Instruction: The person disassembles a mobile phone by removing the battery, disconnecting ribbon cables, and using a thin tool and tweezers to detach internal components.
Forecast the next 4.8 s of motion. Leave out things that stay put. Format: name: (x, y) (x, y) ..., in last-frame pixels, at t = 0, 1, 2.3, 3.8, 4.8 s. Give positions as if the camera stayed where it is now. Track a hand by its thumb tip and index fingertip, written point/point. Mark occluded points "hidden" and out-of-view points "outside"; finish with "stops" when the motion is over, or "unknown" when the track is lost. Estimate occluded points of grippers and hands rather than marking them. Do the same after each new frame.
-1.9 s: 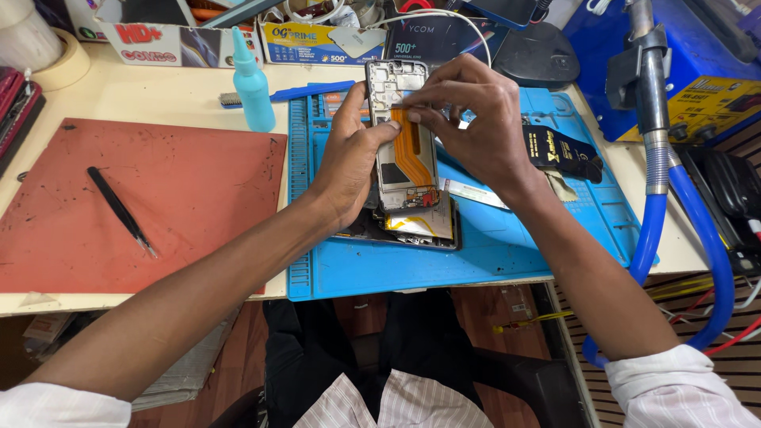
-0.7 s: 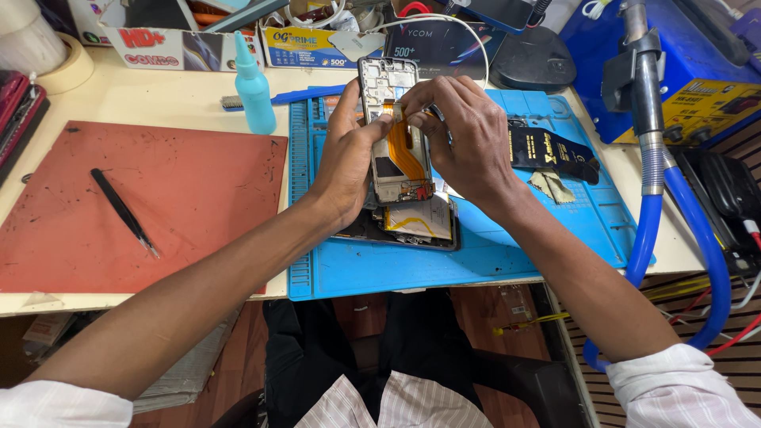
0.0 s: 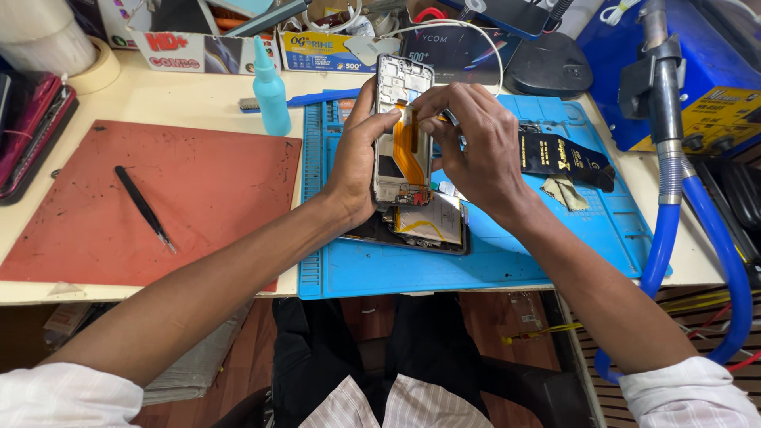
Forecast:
silver phone frame: (402, 131) (392, 127) (390, 124) (379, 112) (410, 133)
wide orange ribbon cable: (405, 150) (399, 139) (394, 144) (382, 134) (407, 157)
left hand: (396, 112)/(399, 70) (316, 79)/(394, 83) (348, 81)/(392, 86) (338, 71)/(380, 74) (382, 92)/(430, 115)
right hand: (424, 119)/(428, 115) (420, 118)/(421, 106) (416, 134)/(417, 129) (429, 134)/(430, 127) (419, 118)/(423, 110)

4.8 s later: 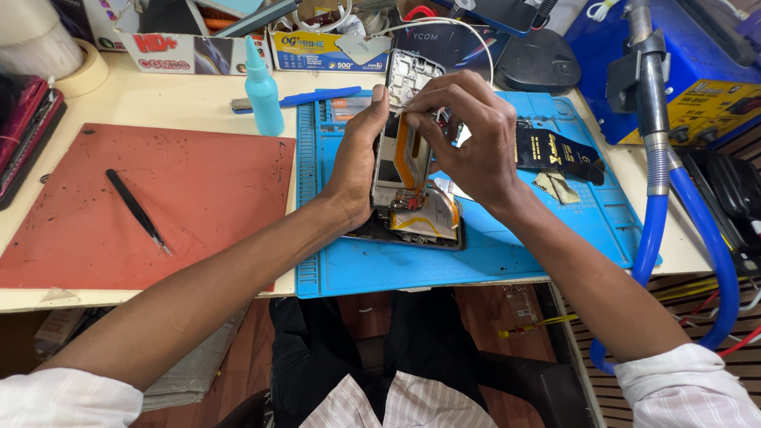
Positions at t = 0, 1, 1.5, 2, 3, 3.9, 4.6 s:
silver phone frame: (404, 131) (396, 127) (393, 128) (394, 131) (336, 80) (369, 99) (387, 198)
wide orange ribbon cable: (402, 155) (396, 147) (398, 145) (448, 123) (374, 216) (371, 233) hidden
left hand: (376, 90)/(423, 112) (359, 82)/(411, 100) (353, 83)/(407, 104) (359, 87)/(412, 102) (287, 32)/(344, 32) (320, 59)/(380, 46) (421, 111)/(440, 108)
right hand: (413, 115)/(416, 108) (418, 111)/(423, 117) (439, 113)/(435, 106) (475, 72)/(475, 74) (385, 185)/(381, 174) (416, 157)/(417, 141) (434, 127)/(434, 116)

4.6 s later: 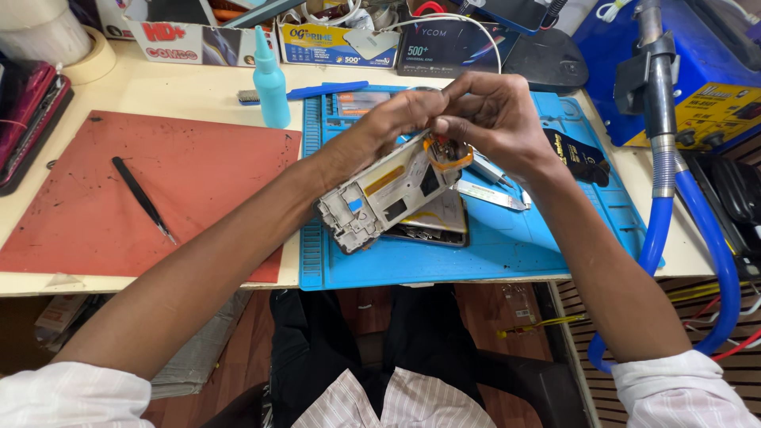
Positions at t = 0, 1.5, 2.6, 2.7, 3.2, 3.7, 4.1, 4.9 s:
silver phone frame: (390, 190) (422, 244) (420, 189) (409, 186) (386, 178) (385, 179) (384, 182) (387, 190)
black tweezers: (141, 197) (141, 197) (449, 51) (441, 57) (468, 66) (462, 76) (458, 79) (458, 82)
left hand: (427, 101)/(446, 100) (480, 239)/(513, 230) (461, 146)/(470, 133) (448, 140)/(457, 123) (416, 135)/(426, 110) (418, 137)/(423, 109) (418, 139)/(422, 114) (428, 141)/(430, 127)
right hand: (440, 119)/(440, 108) (414, 133)/(405, 123) (446, 53)/(453, 45) (445, 50)/(451, 40) (459, 66)/(469, 50) (442, 84)/(458, 63) (438, 91)/(453, 75) (444, 103)/(443, 85)

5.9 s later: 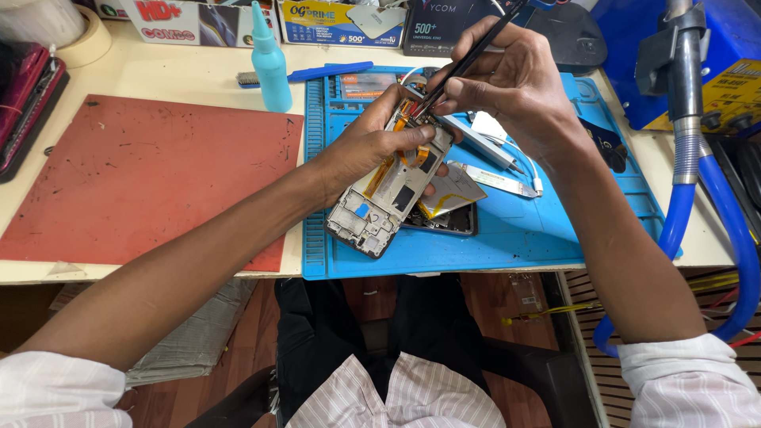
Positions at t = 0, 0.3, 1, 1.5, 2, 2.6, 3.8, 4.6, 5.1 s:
silver phone frame: (389, 175) (390, 175) (389, 171) (385, 173) (383, 169) (383, 163) (352, 124) (371, 143) (375, 148)
black tweezers: (468, 59) (470, 58) (466, 62) (464, 63) (459, 71) (458, 84) (467, 90) hidden hidden
left hand: (434, 132)/(430, 97) (437, 132)/(435, 100) (427, 134)/(430, 91) (375, 62)/(444, 105) (376, 67)/(441, 106) (371, 54)/(435, 103) (314, 1)/(394, 42) (321, 5)/(419, 63) (333, 16)/(426, 69)
right hand: (451, 87)/(459, 56) (446, 88)/(459, 59) (454, 83)/(463, 63) (450, 86)/(457, 62) (449, 94)/(456, 68) (454, 110)/(462, 88) (470, 109)/(461, 89) (420, 143)/(423, 121) (420, 140)/(418, 116)

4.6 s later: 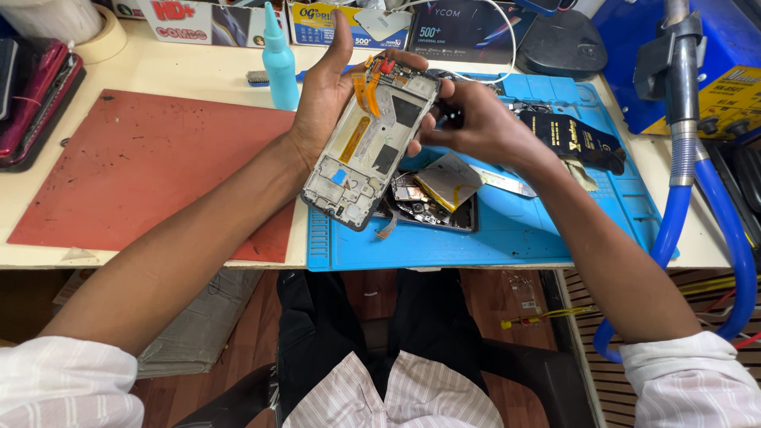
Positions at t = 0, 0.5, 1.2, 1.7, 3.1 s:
silver phone frame: (372, 143) (376, 148) (378, 141) (368, 138) (376, 170)
left hand: (326, 10)/(419, 66) (338, 20)/(426, 72) (325, 8)/(419, 60) (332, 5)/(413, 58) (394, 70)/(435, 105)
right hand: (421, 144)/(424, 123) (420, 141)/(419, 118) (416, 150)/(415, 120) (407, 148)/(420, 103) (462, 62)/(472, 45)

